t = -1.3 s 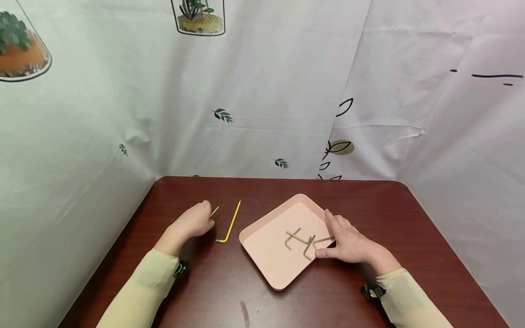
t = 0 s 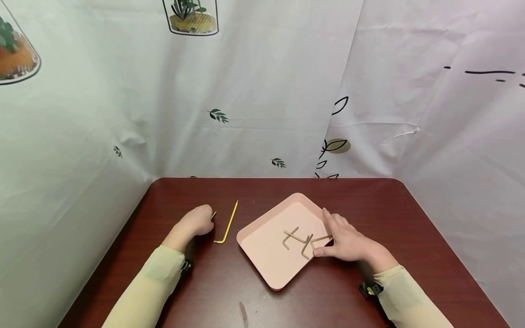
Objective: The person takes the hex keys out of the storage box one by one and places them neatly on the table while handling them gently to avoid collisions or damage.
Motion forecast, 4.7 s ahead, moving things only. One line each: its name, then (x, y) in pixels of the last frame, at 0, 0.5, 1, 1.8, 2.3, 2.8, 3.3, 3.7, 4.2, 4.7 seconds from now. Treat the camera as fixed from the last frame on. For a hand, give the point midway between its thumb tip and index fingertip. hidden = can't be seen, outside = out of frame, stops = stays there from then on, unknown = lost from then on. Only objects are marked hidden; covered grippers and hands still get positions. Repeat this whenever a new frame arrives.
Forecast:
left hand: (201, 225) (205, 225) (206, 223) (206, 225) (208, 224) (210, 225) (211, 222) (213, 220) (220, 219) (227, 221)

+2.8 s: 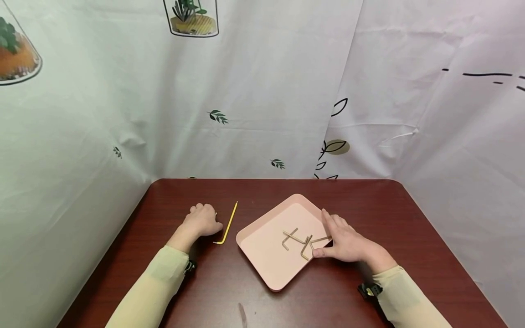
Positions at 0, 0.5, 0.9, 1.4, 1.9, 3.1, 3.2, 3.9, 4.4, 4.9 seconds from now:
left hand: (209, 225) (210, 222) (213, 221) (219, 220) (227, 222) (251, 236) (253, 237) (262, 245) (267, 247) (272, 251)

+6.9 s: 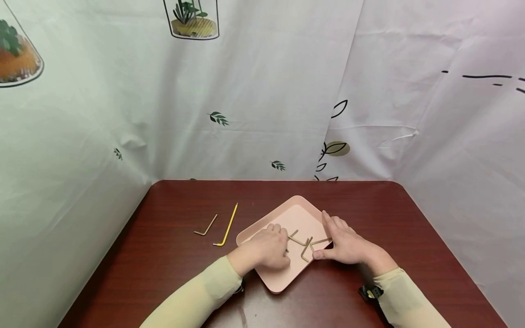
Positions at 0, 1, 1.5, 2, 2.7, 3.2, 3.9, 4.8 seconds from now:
small metal hex key: (292, 236) (292, 235) (292, 236) (293, 235) (291, 242) (292, 240) (289, 242) (281, 231)
left hand: (279, 254) (281, 247) (280, 245) (282, 246) (277, 245) (282, 245) (278, 248) (270, 236)

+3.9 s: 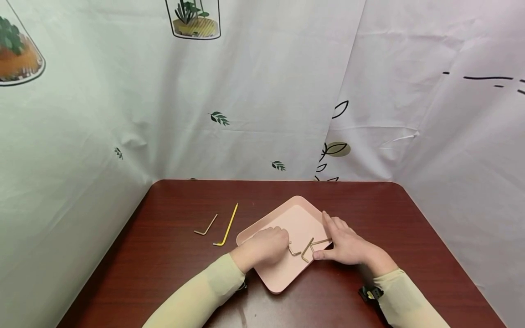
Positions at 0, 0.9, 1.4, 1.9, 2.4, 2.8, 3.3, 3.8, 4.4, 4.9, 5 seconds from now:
small metal hex key: (290, 242) (281, 231) (278, 228) (274, 225) (269, 221) (267, 219) (264, 218) (259, 215) (252, 215) (246, 216) (244, 216)
left hand: (278, 248) (270, 236) (267, 232) (262, 229) (257, 228) (255, 226) (253, 224) (249, 222) (243, 221) (235, 223) (233, 223)

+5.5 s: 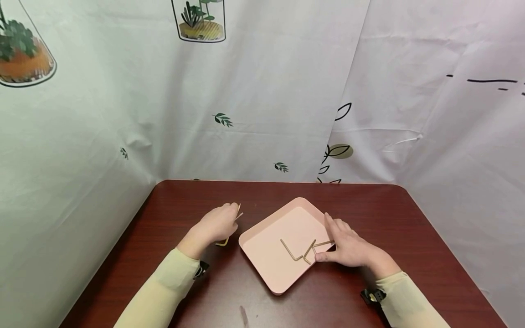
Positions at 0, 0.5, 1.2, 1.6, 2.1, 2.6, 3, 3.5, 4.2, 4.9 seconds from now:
small metal hex key: (239, 216) (230, 213) (221, 212) (215, 212) (209, 213) (206, 214) (205, 214) (206, 215) (206, 214) (200, 220)
left hand: (229, 220) (219, 220) (211, 219) (204, 219) (199, 220) (195, 222) (193, 222) (194, 223) (193, 223) (198, 221)

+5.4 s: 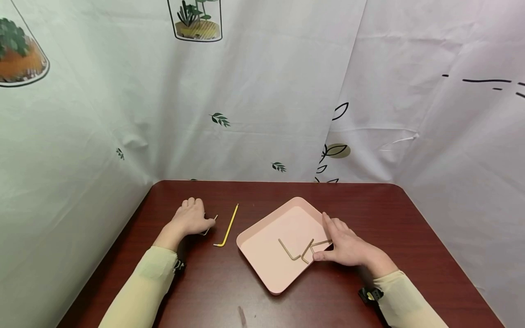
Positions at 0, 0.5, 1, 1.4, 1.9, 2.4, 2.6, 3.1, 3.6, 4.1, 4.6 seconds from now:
left hand: (200, 219) (206, 218) (211, 218) (217, 219) (224, 223) (232, 224) (234, 224) (235, 227) (236, 230) (242, 236) (249, 242)

